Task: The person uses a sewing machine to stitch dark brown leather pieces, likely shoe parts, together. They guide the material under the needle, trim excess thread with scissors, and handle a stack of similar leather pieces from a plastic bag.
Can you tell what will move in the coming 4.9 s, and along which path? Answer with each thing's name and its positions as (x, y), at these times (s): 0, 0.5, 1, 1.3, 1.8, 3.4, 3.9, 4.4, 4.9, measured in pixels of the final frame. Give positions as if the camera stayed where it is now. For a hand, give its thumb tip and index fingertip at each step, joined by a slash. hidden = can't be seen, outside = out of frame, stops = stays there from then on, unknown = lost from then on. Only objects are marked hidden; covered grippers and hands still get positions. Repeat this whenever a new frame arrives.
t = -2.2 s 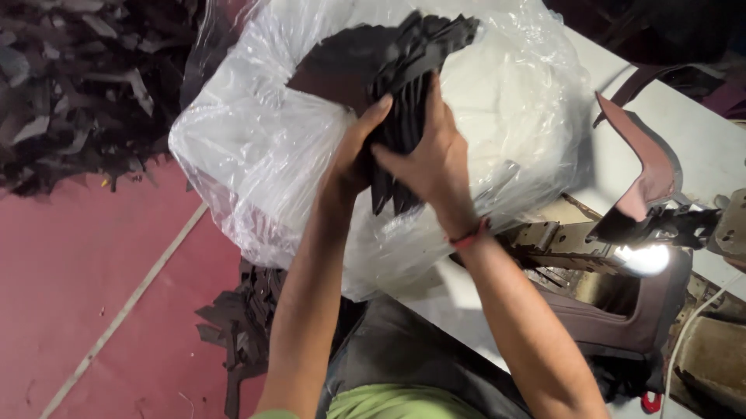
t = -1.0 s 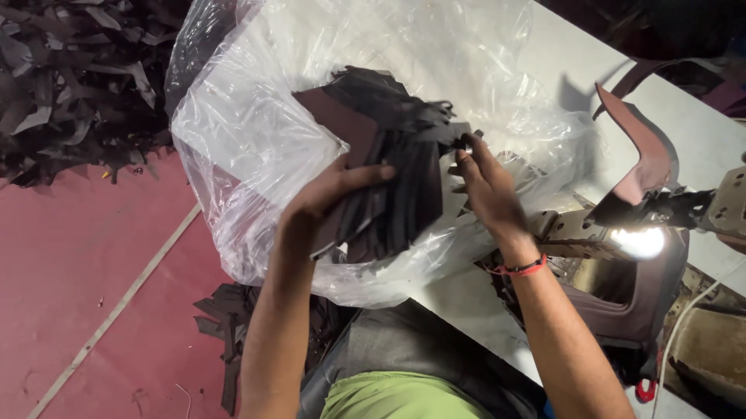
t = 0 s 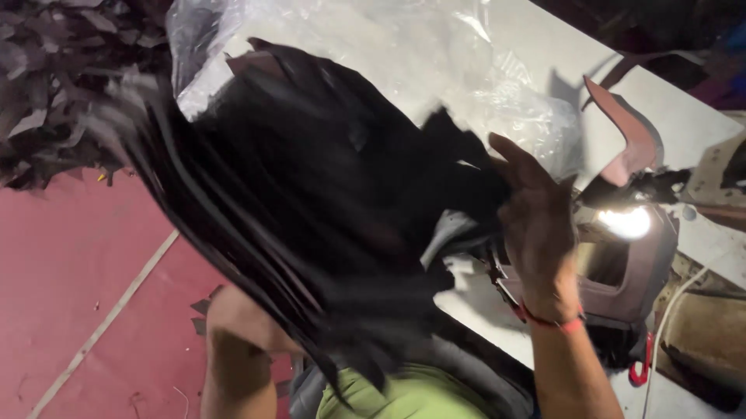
stack of dark brown leather pieces: (315, 198) (582, 345) (720, 365) (694, 349) (702, 339) (639, 325) stops
clear plastic bag: (379, 70) (379, 70) (379, 70) (379, 70) (379, 70) (243, 114) (164, 116) (91, 117) (210, 189)
left hand: (345, 336)/(368, 281) outside/(511, 374) (672, 400)/(607, 315) (653, 379)/(605, 305) (621, 315)/(611, 295) (203, 134)/(217, 123) unknown
right hand: (554, 176)/(495, 139) outside/(609, 346) (741, 386)/(726, 343) outside (669, 283)/(696, 256) (655, 313)/(674, 294) (649, 311)/(671, 283) (658, 317)/(676, 288) (640, 308)/(668, 296)

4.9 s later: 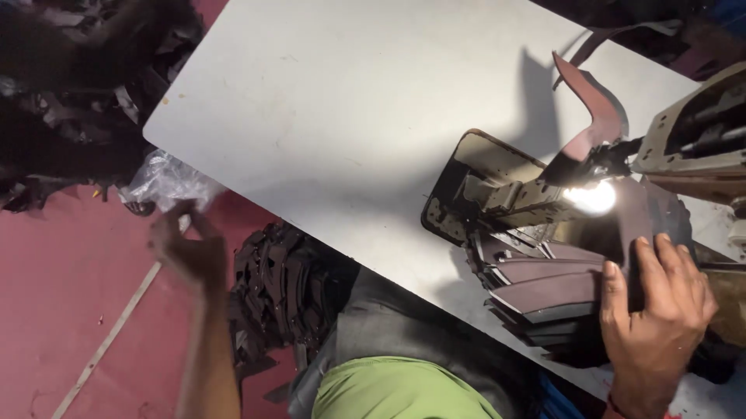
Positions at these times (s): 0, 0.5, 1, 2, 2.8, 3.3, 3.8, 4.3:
curved brown leather piece: hidden (565, 263) (590, 260) (545, 225) (527, 222) (531, 206) (542, 186) (556, 164)
left hand: (190, 207)/(199, 202) (342, 206)/(347, 200) (495, 273)/(524, 258) (549, 197)/(556, 166) (517, 271)/(524, 235) (518, 251)/(525, 223) (525, 221)/(532, 200) (539, 190)/(552, 164)
right hand: (614, 269)/(640, 256) (596, 219)/(630, 193) (660, 228)/(687, 218) (557, 217)/(579, 187) (557, 207)/(575, 182) (556, 209)/(571, 185) (557, 211)/(569, 187) (546, 222)/(563, 198)

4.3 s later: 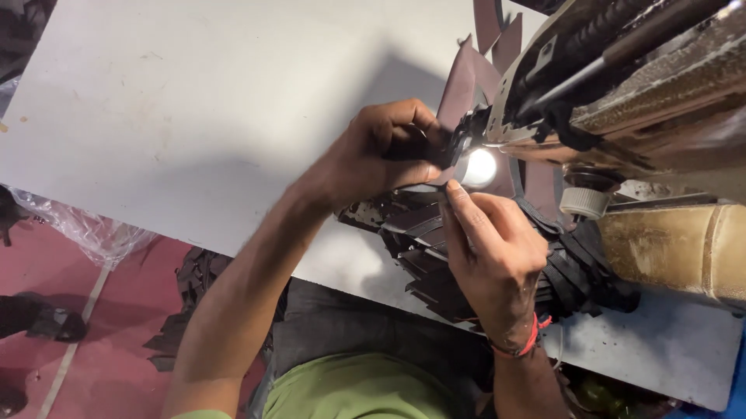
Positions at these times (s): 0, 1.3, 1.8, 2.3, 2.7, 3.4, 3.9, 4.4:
curved brown leather piece: (449, 145) (456, 145) (454, 155) (448, 153) (442, 138) (446, 135) (443, 128) (444, 120)
left hand: (434, 175)/(443, 147) (443, 158)/(453, 131) (439, 174)/(448, 143) (445, 165)/(453, 145) (433, 185)/(435, 168) (423, 227)/(409, 188) (428, 186)/(422, 155) (446, 202)/(449, 192)
right hand: (445, 207)/(453, 182) (706, 319)/outside (703, 332)/(725, 333) (455, 208)/(471, 172) (450, 193)/(460, 167) (455, 191)/(463, 168) (452, 191)/(462, 168) (566, 208)/(559, 201)

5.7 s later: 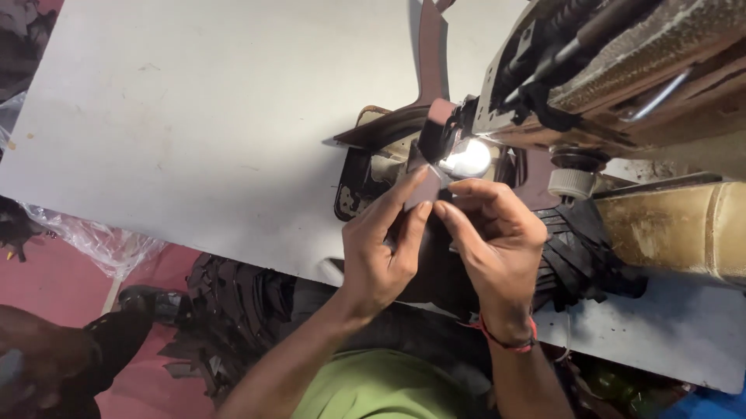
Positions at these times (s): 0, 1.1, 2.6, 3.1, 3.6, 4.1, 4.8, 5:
curved brown leather piece: (431, 215) (422, 185) (436, 127) (419, 112) (431, 113) (423, 120) stops
left hand: (426, 207)/(422, 168) (417, 246)/(413, 216) (418, 155)/(427, 127) (434, 159)/(426, 139) (424, 155)/(428, 129) (426, 166)/(425, 152) (431, 160)/(423, 142) (428, 162)/(419, 137)
right hand: (445, 206)/(456, 183) (445, 183)/(451, 158) (441, 192)/(441, 169) (556, 208)/(572, 190) (701, 302)/outside outside/(727, 330) (444, 188)/(450, 161) (441, 188)/(450, 161)

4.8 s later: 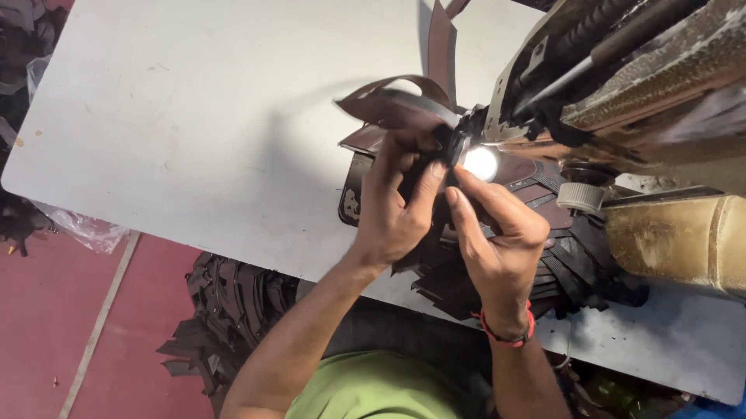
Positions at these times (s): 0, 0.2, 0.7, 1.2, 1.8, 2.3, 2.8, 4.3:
curved brown leather piece: (429, 120) (433, 121) (442, 111) (453, 93) (446, 95) (435, 66) stops
curved brown leather piece: hidden hidden hidden hidden hidden (523, 190) (529, 243) (425, 188)
left hand: (440, 165)/(432, 146) (436, 167)/(428, 141) (425, 234)/(405, 192) (426, 211)/(412, 176) (429, 176)/(414, 161) (501, 204)/(511, 160) (457, 320)/(494, 298) (414, 253)/(413, 215)
right hand: (452, 193)/(459, 166) (448, 193)/(459, 166) (447, 190)/(458, 163) (451, 189)/(460, 161) (487, 197)/(489, 173) (626, 207)/(635, 194) (562, 227)/(572, 206) (447, 188)/(456, 161)

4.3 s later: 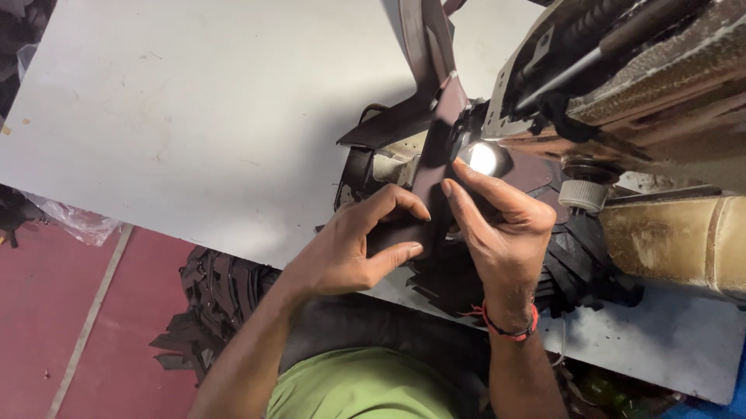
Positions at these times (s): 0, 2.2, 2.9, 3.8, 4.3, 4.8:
curved brown leather piece: (429, 186) (441, 109) (438, 119) (435, 133) (435, 128) (442, 119)
left hand: (417, 253)/(416, 214) (432, 145)/(436, 122) (438, 159)/(438, 142) (439, 169)/(436, 139) (428, 204)/(413, 166) (426, 202)/(414, 168)
right hand: (451, 187)/(460, 160) (702, 318)/outside outside (455, 185)/(466, 159) stops

